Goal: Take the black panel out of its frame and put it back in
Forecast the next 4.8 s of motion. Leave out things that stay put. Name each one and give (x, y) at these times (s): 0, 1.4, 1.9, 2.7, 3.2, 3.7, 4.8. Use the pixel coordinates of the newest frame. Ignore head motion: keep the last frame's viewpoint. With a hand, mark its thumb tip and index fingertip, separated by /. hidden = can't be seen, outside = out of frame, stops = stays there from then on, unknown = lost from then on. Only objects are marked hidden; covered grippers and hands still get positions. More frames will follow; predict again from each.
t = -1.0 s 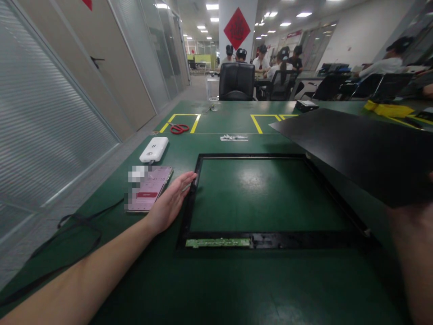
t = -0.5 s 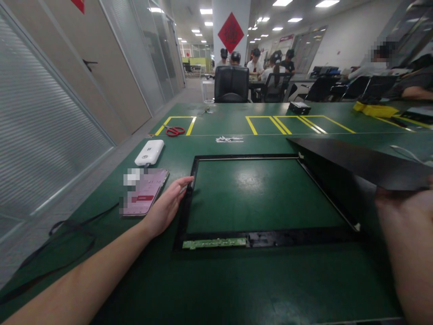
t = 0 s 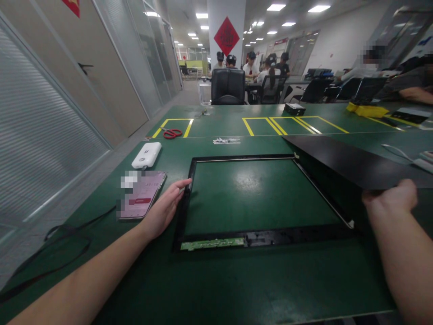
black flat panel: (362, 161) (335, 156) (303, 167) (249, 185) (248, 189) (252, 191) (255, 192)
right hand: (394, 179)/(394, 172) (363, 172)/(372, 168) unknown

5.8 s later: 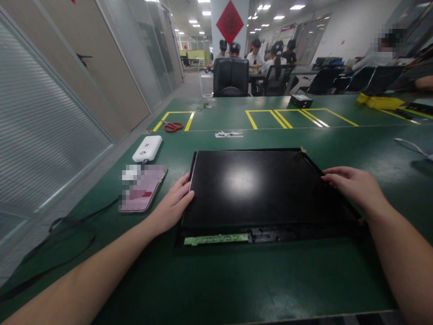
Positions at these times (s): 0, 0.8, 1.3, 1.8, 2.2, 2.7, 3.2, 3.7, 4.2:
left hand: (194, 191)/(202, 184) (196, 194)/(201, 184) (197, 197)/(199, 184) (198, 202)/(198, 180) (203, 217)/(207, 193) (195, 231)/(209, 218) stops

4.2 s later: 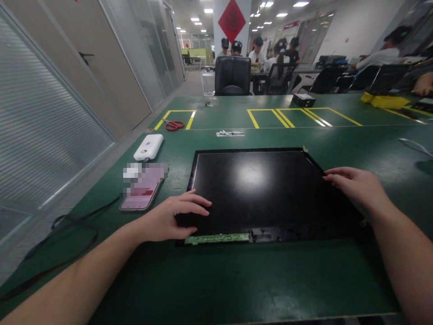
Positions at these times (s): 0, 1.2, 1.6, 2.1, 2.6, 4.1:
black flat panel: (260, 188) (262, 188) (262, 187) (262, 187) (261, 187) (252, 185)
left hand: (194, 228)/(210, 217) (190, 199)/(199, 184) (194, 198)/(195, 179) (195, 198)/(194, 176) (190, 196)/(196, 177) (184, 186)/(193, 172)

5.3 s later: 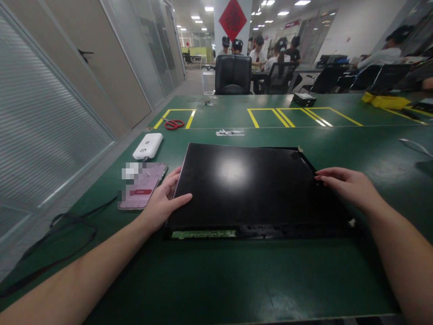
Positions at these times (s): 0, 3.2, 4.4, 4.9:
black flat panel: (251, 184) hidden hidden (345, 146)
left hand: (193, 194)/(192, 175) (190, 190)/(197, 180) (199, 203)/(202, 187) (190, 186)/(189, 172)

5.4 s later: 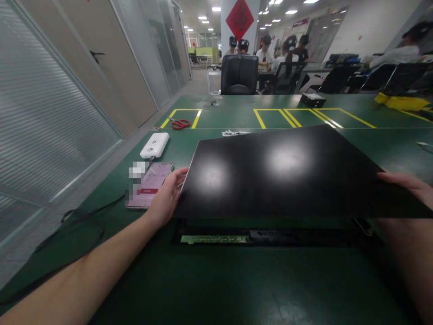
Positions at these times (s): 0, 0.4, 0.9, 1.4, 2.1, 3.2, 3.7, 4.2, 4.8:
black flat panel: (288, 173) (289, 177) (289, 178) (287, 179) (284, 180) (285, 179) (283, 182) (268, 187) (262, 188)
left hand: (178, 171)/(188, 171) (184, 173)/(189, 172) (183, 173)/(190, 173) (185, 174)/(191, 173) (189, 179)/(194, 174) (200, 199)/(200, 181) (201, 200)/(201, 183) stops
right hand: (373, 176)/(379, 171) (369, 178)/(375, 171) (370, 179)/(378, 173) (366, 177)/(358, 165) (357, 176)/(343, 163) (356, 174)/(338, 160) (355, 180)/(333, 169) (346, 181)/(342, 171) (346, 179)/(345, 169)

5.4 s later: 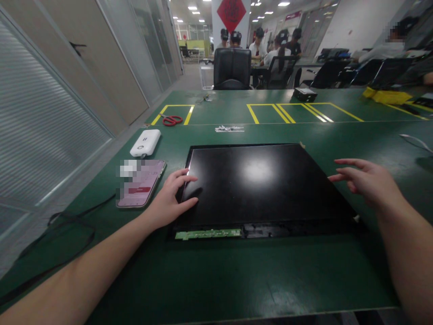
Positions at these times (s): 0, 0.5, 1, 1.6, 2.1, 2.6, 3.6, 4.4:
left hand: (196, 198)/(196, 183) (195, 198)/(196, 182) (195, 198)/(195, 183) (187, 189)/(188, 180) (183, 190)/(188, 184) (184, 188)/(190, 186) (185, 189)/(191, 177) (182, 185)/(180, 171)
right hand: (336, 172)/(332, 164) (332, 173)/(328, 167) (332, 172)/(325, 167) (325, 177)/(317, 175) (324, 181)/(316, 174) stops

